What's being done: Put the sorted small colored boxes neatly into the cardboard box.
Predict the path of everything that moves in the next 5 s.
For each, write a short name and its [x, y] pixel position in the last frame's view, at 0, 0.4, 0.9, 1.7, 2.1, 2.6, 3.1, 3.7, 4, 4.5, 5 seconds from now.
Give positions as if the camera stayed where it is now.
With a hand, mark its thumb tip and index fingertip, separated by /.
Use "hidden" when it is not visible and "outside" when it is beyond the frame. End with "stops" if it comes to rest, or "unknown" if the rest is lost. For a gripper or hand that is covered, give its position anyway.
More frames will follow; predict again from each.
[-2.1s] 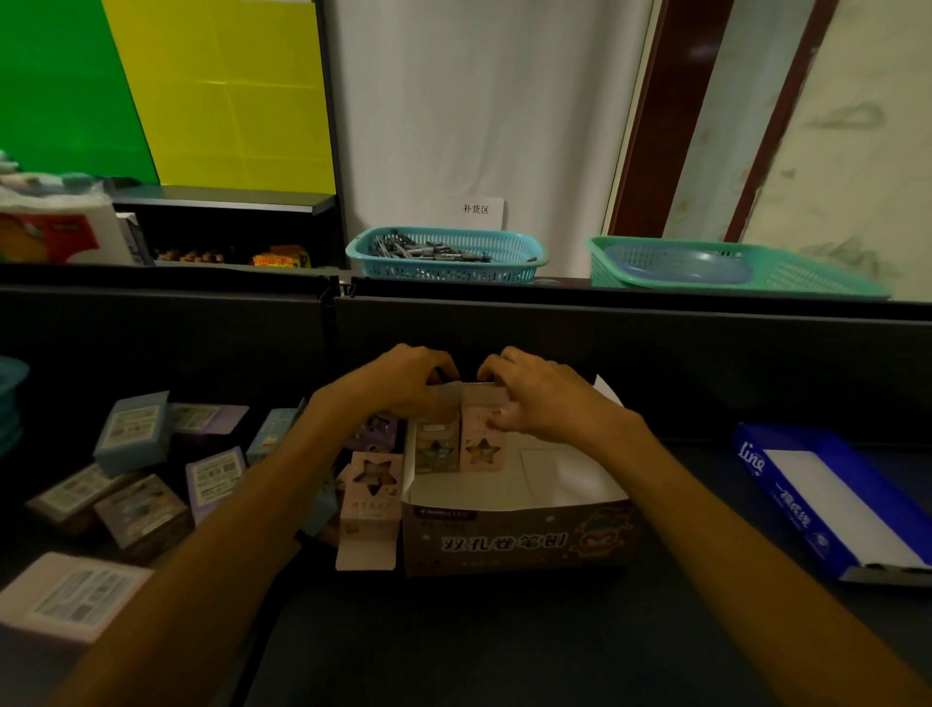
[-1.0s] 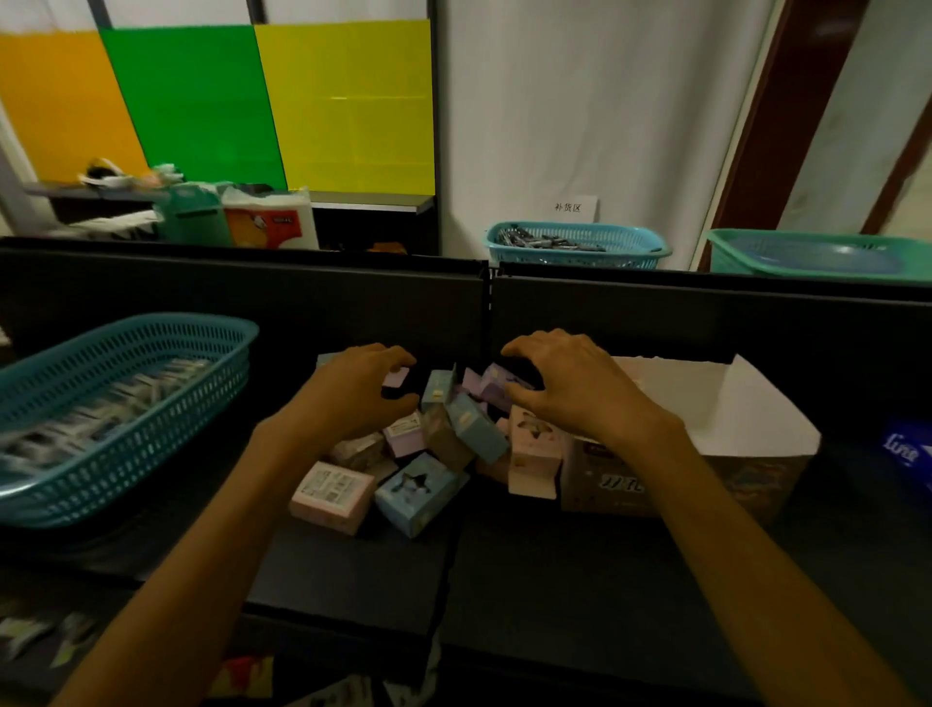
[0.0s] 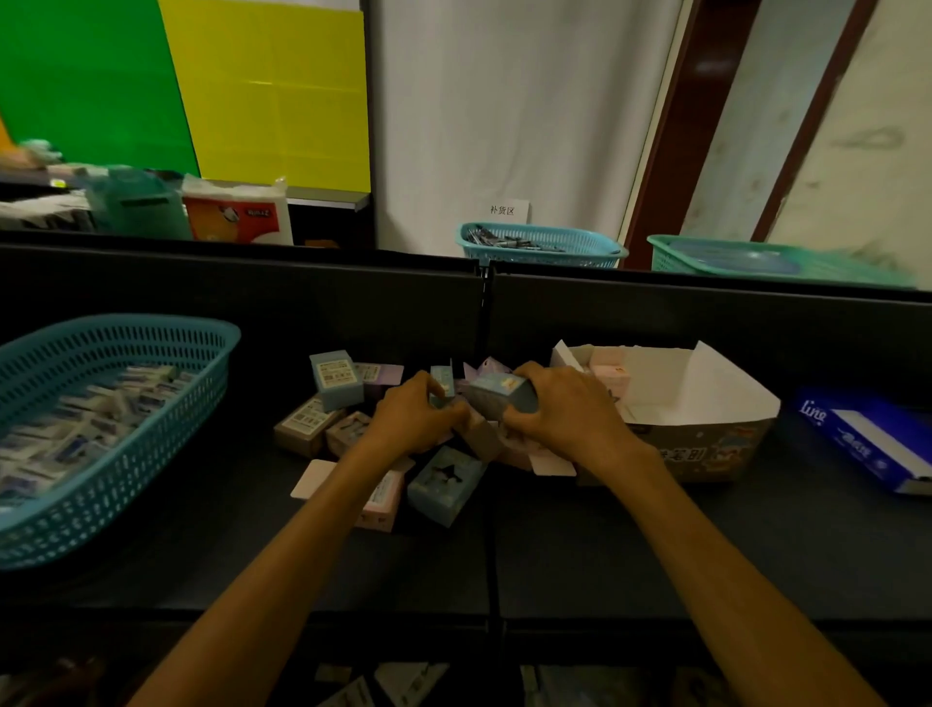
small blue box with star window: [498, 395] [528, 367] [537, 358] [580, 350] [666, 342] [690, 333] [667, 358] [662, 371] [652, 373] [642, 385] [643, 386]
small brown box with star window: [479, 433] [462, 452] [455, 434] [470, 351] [566, 318] [633, 320] [623, 374] [579, 399] stops
left hand: [469, 407]/[448, 390] [474, 418]/[454, 403] [466, 422]/[442, 429] [463, 345]/[460, 326] [560, 320]/[554, 294] [631, 329]/[623, 279] [631, 365]/[638, 324] [580, 379]/[583, 351] [604, 360]/[596, 332] [588, 343]/[583, 306] [579, 348]/[567, 304]
right hand: [499, 400]/[511, 364] [536, 380]/[546, 343] [550, 368]/[561, 341] [582, 332]/[563, 337] [656, 335]/[671, 313] [692, 336]/[693, 304] [671, 358]/[672, 324] [663, 374]/[664, 342] [660, 374]/[653, 342] [653, 378]/[641, 347] [654, 354]/[641, 320]

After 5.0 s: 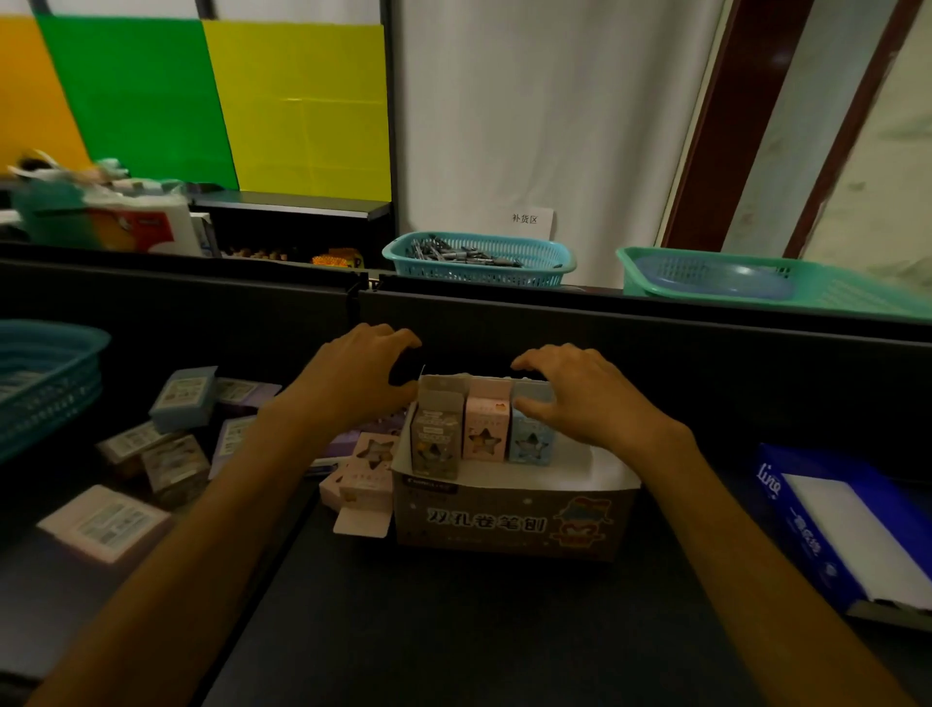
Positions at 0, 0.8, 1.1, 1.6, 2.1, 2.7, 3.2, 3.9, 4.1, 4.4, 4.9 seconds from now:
small purple box with star window: [233, 443] [233, 443] [233, 443] [231, 443] [199, 415] [189, 411] [195, 366] [507, 354] [553, 355] [575, 364] [576, 384]
small blue box with star window: [295, 419] [295, 419] [295, 419] [294, 425] [304, 425] [303, 363] [456, 356] [630, 363] [647, 373] [663, 364] [622, 376]
left hand: [423, 382]/[422, 328] [198, 415]/[215, 365] [195, 452]/[215, 401] [226, 477]/[256, 419] [202, 392]/[227, 376] [208, 410]/[218, 373] [238, 372]/[238, 307] [522, 348]/[514, 308] [557, 351]/[546, 315] [570, 365]/[560, 327] [583, 391]/[585, 352]
right hand: [511, 395]/[509, 351] [292, 412]/[305, 370] [278, 434]/[294, 403] [264, 419]/[276, 384] [272, 420]/[288, 402] [295, 373]/[311, 348] [432, 378]/[461, 326] [622, 390]/[645, 329] [643, 399]/[654, 338] [662, 390]/[668, 332] [630, 405]/[630, 342]

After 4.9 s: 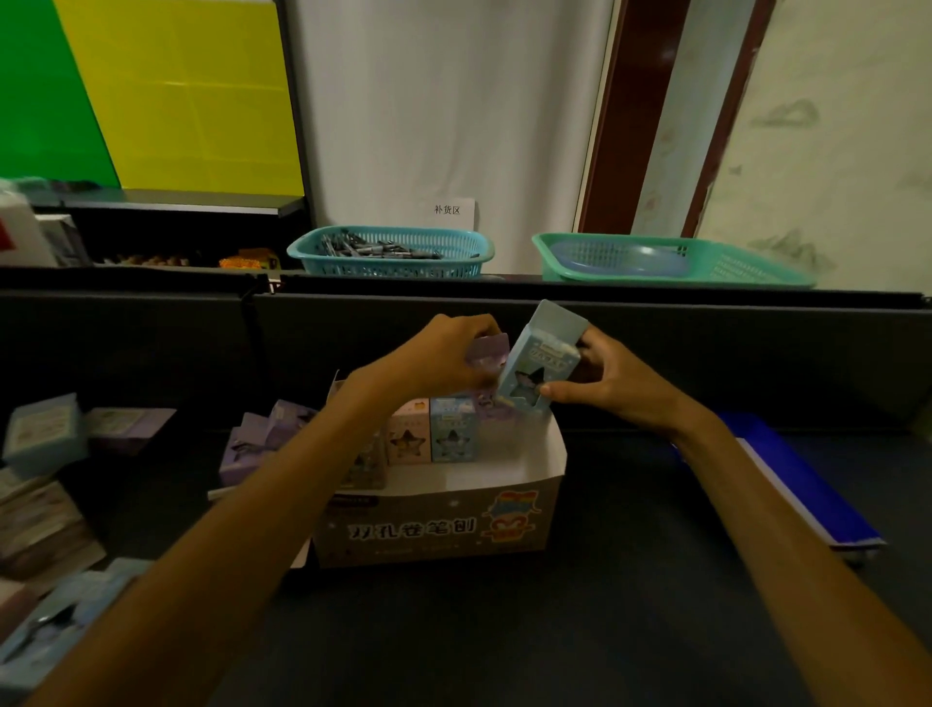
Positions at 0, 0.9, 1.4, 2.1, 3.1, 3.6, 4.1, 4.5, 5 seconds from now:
small purple box with star window: [492, 376] [499, 427] stops
small blue box with star window: [539, 363] [538, 364] [504, 364] [448, 429] [452, 447] stops
small blue box with star window: [45, 434] [45, 434] [45, 434] [45, 434] [45, 434] [45, 434] [45, 434] [54, 434] [87, 429]
left hand: [503, 382]/[502, 342] [495, 416]/[510, 366] [444, 399]/[460, 340] [376, 389]/[379, 341] [340, 391]/[340, 335] [170, 428]/[173, 370] outside/[2, 404] [3, 443]/[4, 387] [49, 442]/[70, 391]
right hand: [548, 391]/[543, 328] [543, 390]/[541, 326] [513, 371]/[513, 341] [457, 436]/[440, 387] [440, 407]/[439, 359] [297, 401]/[298, 357] [128, 448]/[139, 402] [115, 457]/[124, 410] [129, 452]/[116, 406]

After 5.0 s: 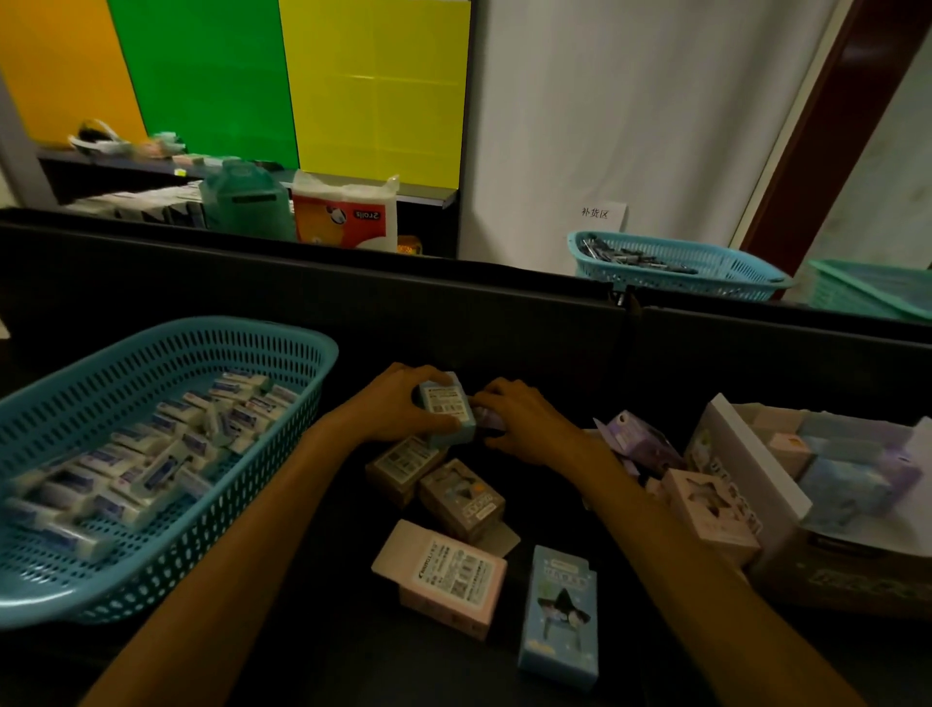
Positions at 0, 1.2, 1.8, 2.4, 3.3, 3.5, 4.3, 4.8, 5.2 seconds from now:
small blue box with star window: [447, 410] [480, 384] [573, 379] [822, 373] [897, 404] [902, 415] [910, 448] [880, 496] [877, 506]
small purple box with star window: [488, 418] [546, 432] [740, 380] outside outside [915, 491] [922, 502] stops
left hand: [454, 421]/[452, 375] [491, 406]/[476, 367] [569, 398]/[563, 345] [836, 375]/[825, 308] [911, 408]/[905, 352] [914, 421]/[912, 363] [921, 457]/[916, 401] [887, 500]/[884, 456] [892, 517]/[880, 466]
right hand: [483, 437]/[465, 391] [570, 464]/[548, 409] [765, 393]/[769, 358] outside outside/[920, 429] [917, 489]/[892, 435] [916, 484]/[891, 429] outside/[917, 429] outside/[921, 431]

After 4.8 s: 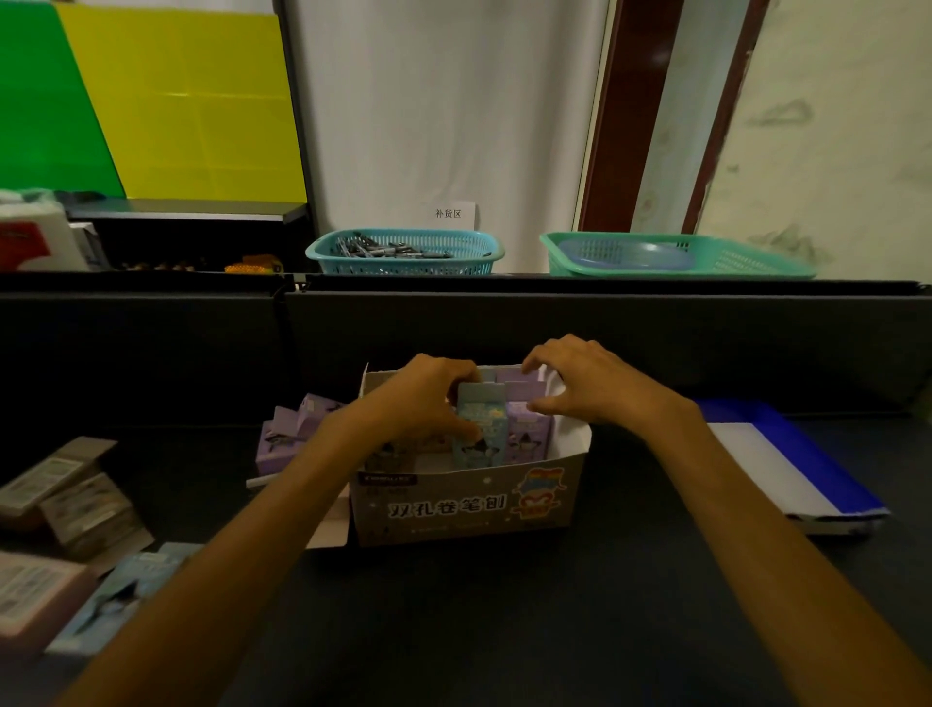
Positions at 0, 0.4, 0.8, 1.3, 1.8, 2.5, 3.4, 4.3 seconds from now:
small brown box with star window: [44, 485] [44, 485] [44, 485] [44, 485] [44, 485] [45, 474] [24, 414] [301, 337]
small brown box with star window: [92, 518] [92, 518] [92, 518] [92, 518] [92, 518] [86, 511] [155, 427] [463, 353]
left hand: [477, 431]/[483, 393] [485, 445]/[486, 403] [442, 398]/[441, 342] [216, 417]/[216, 357] [15, 469]/[29, 407] [51, 485]/[52, 445] [45, 431]/[57, 384] [320, 338]/[318, 295]
right hand: [527, 406]/[518, 366] [525, 402]/[518, 367] [492, 391]/[483, 342] [316, 402]/[308, 350] [130, 462]/[140, 408] [46, 524]/[122, 503] [136, 462]/[145, 396] [455, 369]/[471, 311]

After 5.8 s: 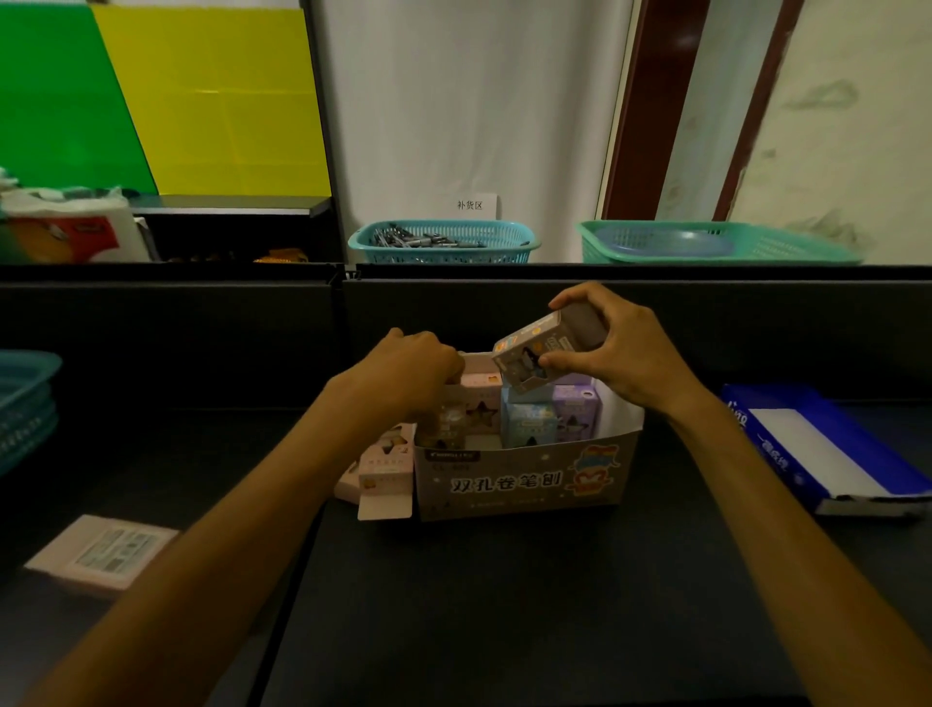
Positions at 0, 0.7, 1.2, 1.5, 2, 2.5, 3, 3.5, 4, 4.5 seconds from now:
small brown box with star window: [537, 351] [536, 361] [469, 407] [446, 423] [440, 417] hidden hidden hidden hidden hidden
small pink box with star window: [387, 459] [387, 459] [387, 459] [387, 459] [387, 459] [387, 459] [369, 452] [377, 451] [376, 433] [352, 429]
small purple box with star window: [340, 429] [340, 429] [340, 429] [340, 429] [340, 429] [340, 429] [340, 429] [343, 425] [332, 430] [309, 438]
left hand: [443, 421]/[457, 378] [461, 394]/[454, 365] [383, 392]/[387, 340] [379, 410]/[377, 349] [353, 420]/[352, 362] [290, 442]/[300, 390] [279, 453]/[292, 406] [331, 442]/[332, 399] [315, 452]/[310, 405] [288, 478]/[302, 410]
right hand: [542, 358]/[553, 305] [537, 369]/[549, 306] [473, 419]/[459, 360] [439, 436]/[427, 402] [427, 424]/[418, 386] [310, 430]/[313, 388] [340, 458]/[369, 413] [350, 455]/[359, 411] [344, 463]/[377, 412] [329, 457]/[348, 391]

